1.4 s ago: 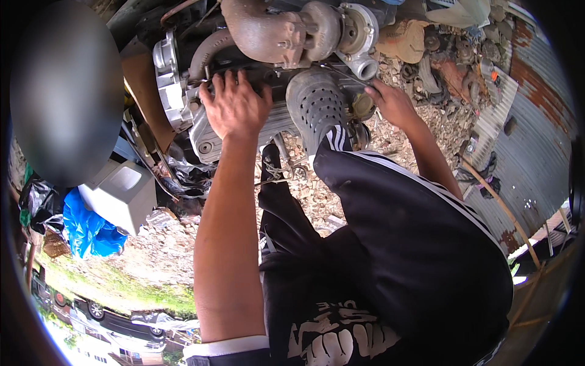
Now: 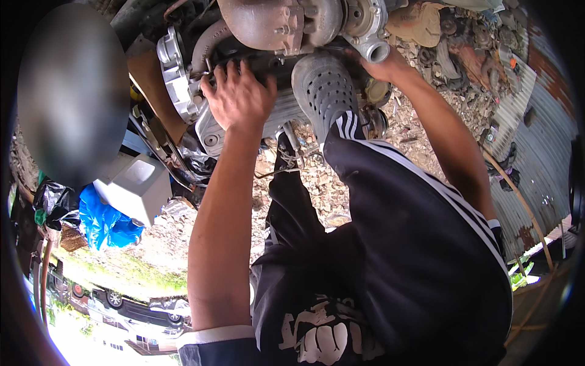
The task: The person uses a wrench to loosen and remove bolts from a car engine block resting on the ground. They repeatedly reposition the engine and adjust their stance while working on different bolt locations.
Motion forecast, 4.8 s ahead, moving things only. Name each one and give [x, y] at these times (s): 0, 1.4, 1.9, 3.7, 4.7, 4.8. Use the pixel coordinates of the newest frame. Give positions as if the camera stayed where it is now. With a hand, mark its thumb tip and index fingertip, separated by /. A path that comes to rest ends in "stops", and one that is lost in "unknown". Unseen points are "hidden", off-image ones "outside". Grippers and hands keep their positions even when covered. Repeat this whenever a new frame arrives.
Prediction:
small dark metal bolts: [208, 68] [280, 156] hidden hidden hidden hidden
left hand: [265, 75]/[241, 59] [294, 166]/[285, 149] [336, 174]/[328, 162] [321, 253]/[321, 248] [273, 231]/[274, 226] [270, 229]/[271, 223]
right hand: [348, 53]/[353, 41] [394, 181]/[388, 182] [420, 162]/[414, 160] [341, 147]/[346, 134] [364, 143]/[373, 132] [366, 149]/[374, 138]

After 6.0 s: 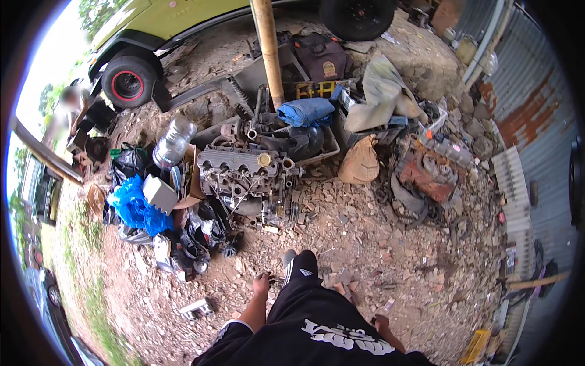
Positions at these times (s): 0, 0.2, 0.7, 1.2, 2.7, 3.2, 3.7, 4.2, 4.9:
small dark metal bolts: [270, 278] [279, 290] [339, 214] [336, 252] [405, 308] [393, 307] [401, 308] [350, 298] [266, 269]
left hand: [265, 272]/[270, 272] [281, 290]/[285, 293] [342, 210]/[341, 212] [335, 247]/[334, 247] [400, 307]/[399, 303] [390, 309]/[388, 304] [393, 312]/[392, 308] [366, 307]/[367, 304] [258, 266]/[263, 263]
right hand: [375, 314]/[373, 314] [380, 320]/[381, 318] [410, 240]/[408, 238] [403, 190]/[401, 189] [409, 235]/[405, 233] [400, 233]/[402, 225] [388, 228]/[389, 222] [369, 226]/[372, 221] [299, 229]/[306, 228]

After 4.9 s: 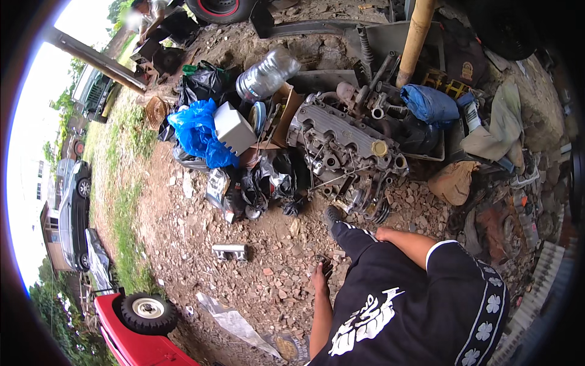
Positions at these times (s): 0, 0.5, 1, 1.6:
small dark metal bolts: [325, 268] [277, 245] [238, 223] [238, 243]
left hand: [319, 263]/[324, 259] [251, 230]/[256, 231] [240, 219]/[244, 221] [241, 243]/[245, 242]
right hand: [372, 235]/[378, 236] [323, 228]/[333, 230] [279, 251]/[283, 250] [278, 300]/[282, 301]

